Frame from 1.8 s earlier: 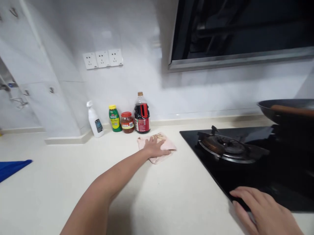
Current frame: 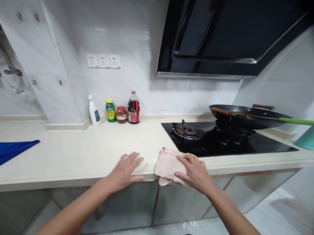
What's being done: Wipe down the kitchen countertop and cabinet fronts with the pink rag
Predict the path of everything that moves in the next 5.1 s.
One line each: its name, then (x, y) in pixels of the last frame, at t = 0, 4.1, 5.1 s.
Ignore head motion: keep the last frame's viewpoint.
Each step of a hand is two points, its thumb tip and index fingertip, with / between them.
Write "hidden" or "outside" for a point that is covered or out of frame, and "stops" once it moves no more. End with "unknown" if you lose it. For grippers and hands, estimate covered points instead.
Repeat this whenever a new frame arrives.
pink rag: (170, 167) (159, 129) (189, 162)
left hand: (141, 179)/(142, 161) (103, 169)/(102, 158) (98, 165)/(104, 161)
right hand: (176, 172)/(176, 159) (153, 129)/(157, 126) (194, 164)/(194, 160)

